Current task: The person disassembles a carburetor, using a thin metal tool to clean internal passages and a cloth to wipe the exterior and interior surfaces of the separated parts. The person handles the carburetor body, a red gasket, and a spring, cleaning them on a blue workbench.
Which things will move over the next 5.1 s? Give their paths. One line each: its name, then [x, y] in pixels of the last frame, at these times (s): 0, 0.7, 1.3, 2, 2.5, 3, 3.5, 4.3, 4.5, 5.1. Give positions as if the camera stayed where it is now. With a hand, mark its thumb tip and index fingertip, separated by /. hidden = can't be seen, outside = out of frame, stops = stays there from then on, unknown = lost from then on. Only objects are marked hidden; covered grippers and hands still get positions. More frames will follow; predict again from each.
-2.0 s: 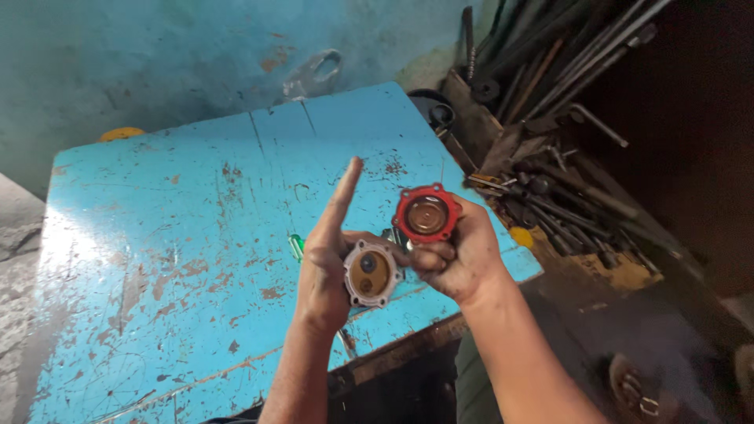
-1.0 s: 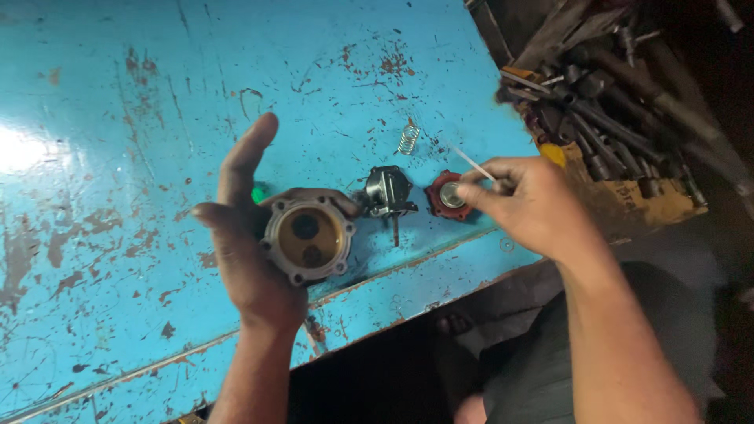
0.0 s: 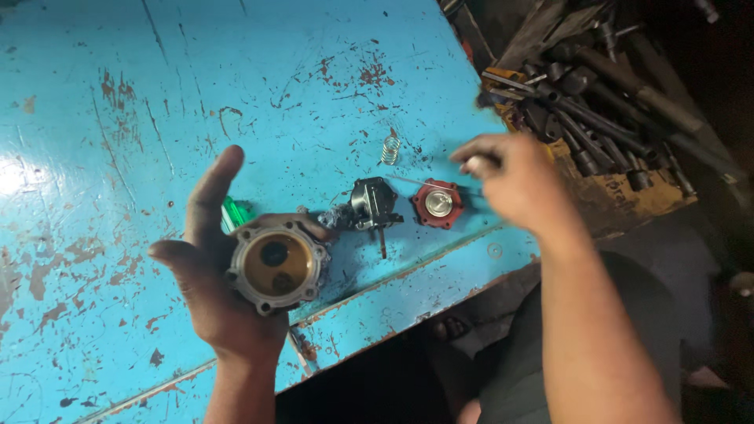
round metal carburetor body: [279, 266] [191, 266] [265, 291] [261, 283] [278, 275] [294, 274] [308, 285] [366, 279] [370, 270] [408, 293]
blue cloth rag: [336, 218] [298, 255] [301, 275] [397, 239] [404, 224] [346, 270] [377, 289] [420, 346] [444, 343] [532, 334]
left hand: [150, 259]/[231, 161] outside/[202, 177] [201, 313]/[279, 241] [96, 278]/[247, 236] [145, 229]/[284, 224] [212, 203]/[298, 233] [272, 215]/[320, 240] [338, 240]/[368, 257] [339, 235]/[371, 252] [398, 263]/[392, 255]
right hand: [465, 163]/[453, 156] [309, 256]/[297, 241] [322, 298]/[298, 262] [419, 218]/[405, 180] [421, 199]/[404, 169] [341, 268]/[327, 252] [351, 307]/[355, 275] [419, 334]/[414, 341] [425, 323]/[404, 322] [512, 318]/[521, 313]

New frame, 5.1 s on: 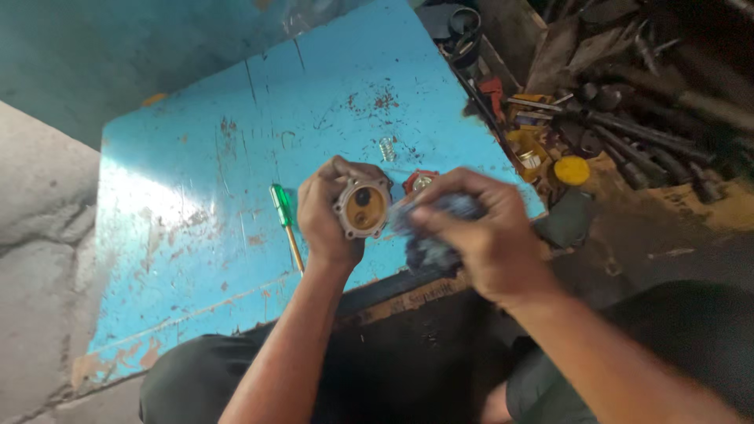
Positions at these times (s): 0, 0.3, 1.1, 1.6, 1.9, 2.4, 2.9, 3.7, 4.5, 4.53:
round metal carburetor body: [364, 207] [374, 208] [383, 206] [394, 207] [401, 212] [408, 230] [399, 249] [374, 206] [367, 212] [367, 212]
blue cloth rag: [436, 230] [480, 205] [494, 202] [472, 202] [452, 218] [449, 246] [427, 234] [466, 218] [457, 218] [456, 218]
left hand: [349, 180]/[357, 185] [347, 181]/[374, 183] [366, 175]/[388, 183] [370, 182]/[396, 183] [372, 185]/[398, 188] [386, 207]/[405, 208] [389, 212]/[406, 226] [359, 190]/[388, 189] [337, 168]/[378, 195] [337, 168]/[378, 194]
right hand: [418, 214]/[420, 208] [484, 176]/[483, 165] [494, 166]/[495, 151] [471, 187]/[458, 156] [441, 211]/[432, 198] [423, 238]/[428, 246] [428, 244]/[419, 220] [454, 179]/[448, 191] [449, 189]/[440, 194] [451, 194]/[438, 193]

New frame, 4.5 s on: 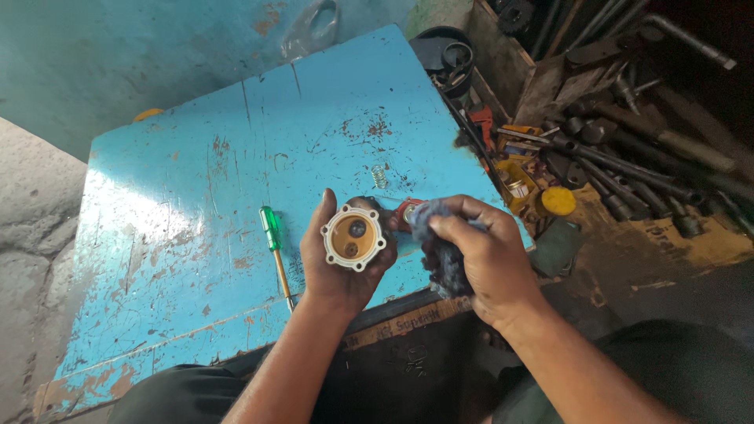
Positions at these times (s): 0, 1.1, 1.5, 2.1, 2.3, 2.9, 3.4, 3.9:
round metal carburetor body: [352, 237] [374, 242] [353, 246] [337, 249] [316, 249] [348, 255] [349, 232] [357, 238]
blue cloth rag: [443, 245] [432, 263] hidden hidden hidden [408, 247] stops
left hand: [322, 191]/[364, 219] [339, 224]/[367, 211] unknown
right hand: [439, 220]/[425, 218] [405, 267]/[399, 264] unknown

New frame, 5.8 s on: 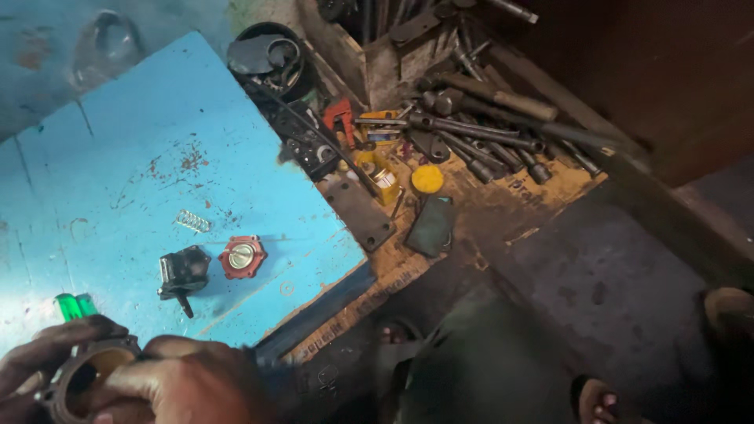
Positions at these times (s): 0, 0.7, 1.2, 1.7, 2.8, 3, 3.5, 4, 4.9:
round metal carburetor body: [94, 379] [191, 313] [166, 326] [171, 302] [188, 297] [191, 298] [197, 289] [127, 305] [171, 297]
blue cloth rag: [271, 379] [225, 351] [258, 316] [260, 294] [231, 298] [227, 290] [239, 284] [191, 311] [218, 295]
left hand: [42, 401]/[65, 389] [167, 293]/[185, 287] [124, 281]/[185, 281] [106, 272]/[172, 258] [154, 266]/[202, 257] [160, 266]/[211, 263] [151, 277]/[200, 258] [82, 282]/[105, 291] [116, 342]/[197, 289]
right hand: outside/[110, 399] [180, 343]/[166, 336] [219, 285]/[216, 291] [226, 270]/[229, 253] [172, 321]/[181, 297] [174, 316]/[223, 246] [193, 287]/[234, 263] [150, 320]/[169, 299] [150, 323]/[161, 258]

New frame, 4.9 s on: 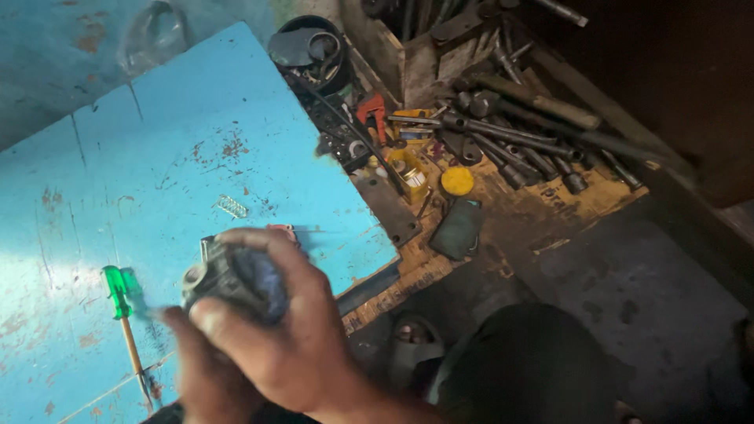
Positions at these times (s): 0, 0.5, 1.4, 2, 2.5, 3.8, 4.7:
round metal carburetor body: [224, 283] [211, 267] [153, 291] [131, 301] [217, 301] [216, 278] [210, 286]
blue cloth rag: [266, 284] [254, 290] [207, 305] [258, 266] [263, 293] [247, 273] [243, 278]
left hand: [159, 317]/[234, 272] [235, 339]/[233, 306] [156, 324]/[125, 281] [97, 329]/[119, 255] [159, 305]/[228, 277] [188, 298]/[191, 255] [178, 307]/[191, 266]
right hand: [205, 306]/[215, 244] [200, 286]/[225, 233] [208, 310]/[195, 290] [223, 262]/[216, 232] [248, 240]/[227, 241] [209, 285]/[196, 271] [227, 285]/[243, 212]

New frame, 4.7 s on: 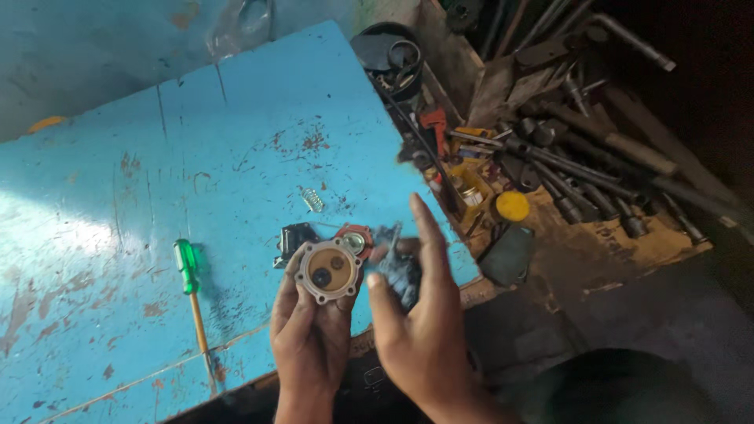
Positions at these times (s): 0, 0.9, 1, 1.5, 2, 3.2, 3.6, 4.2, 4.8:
round metal carburetor body: [329, 272] [338, 281] [337, 290] [332, 292] [339, 307] [343, 301] [338, 292] [331, 301] [304, 295]
blue cloth rag: [398, 271] [404, 286] [400, 286] [378, 298] [371, 309] [371, 295] [382, 298] [389, 292] [429, 260]
left hand: [303, 287]/[309, 249] [309, 294]/[321, 251] [305, 289]/[325, 254] [300, 279]/[322, 262] [301, 294]/[332, 282] [309, 290]/[336, 280] [304, 280]/[325, 270] [298, 286]/[320, 270] [282, 282]/[293, 268]
right hand: [379, 275]/[408, 207] [359, 284]/[360, 275] [361, 277]/[357, 276] [343, 302]/[348, 293] [331, 300]/[352, 286] [334, 294]/[354, 289] [365, 303]/[376, 289] [364, 278]/[363, 274] [414, 258]/[416, 244]

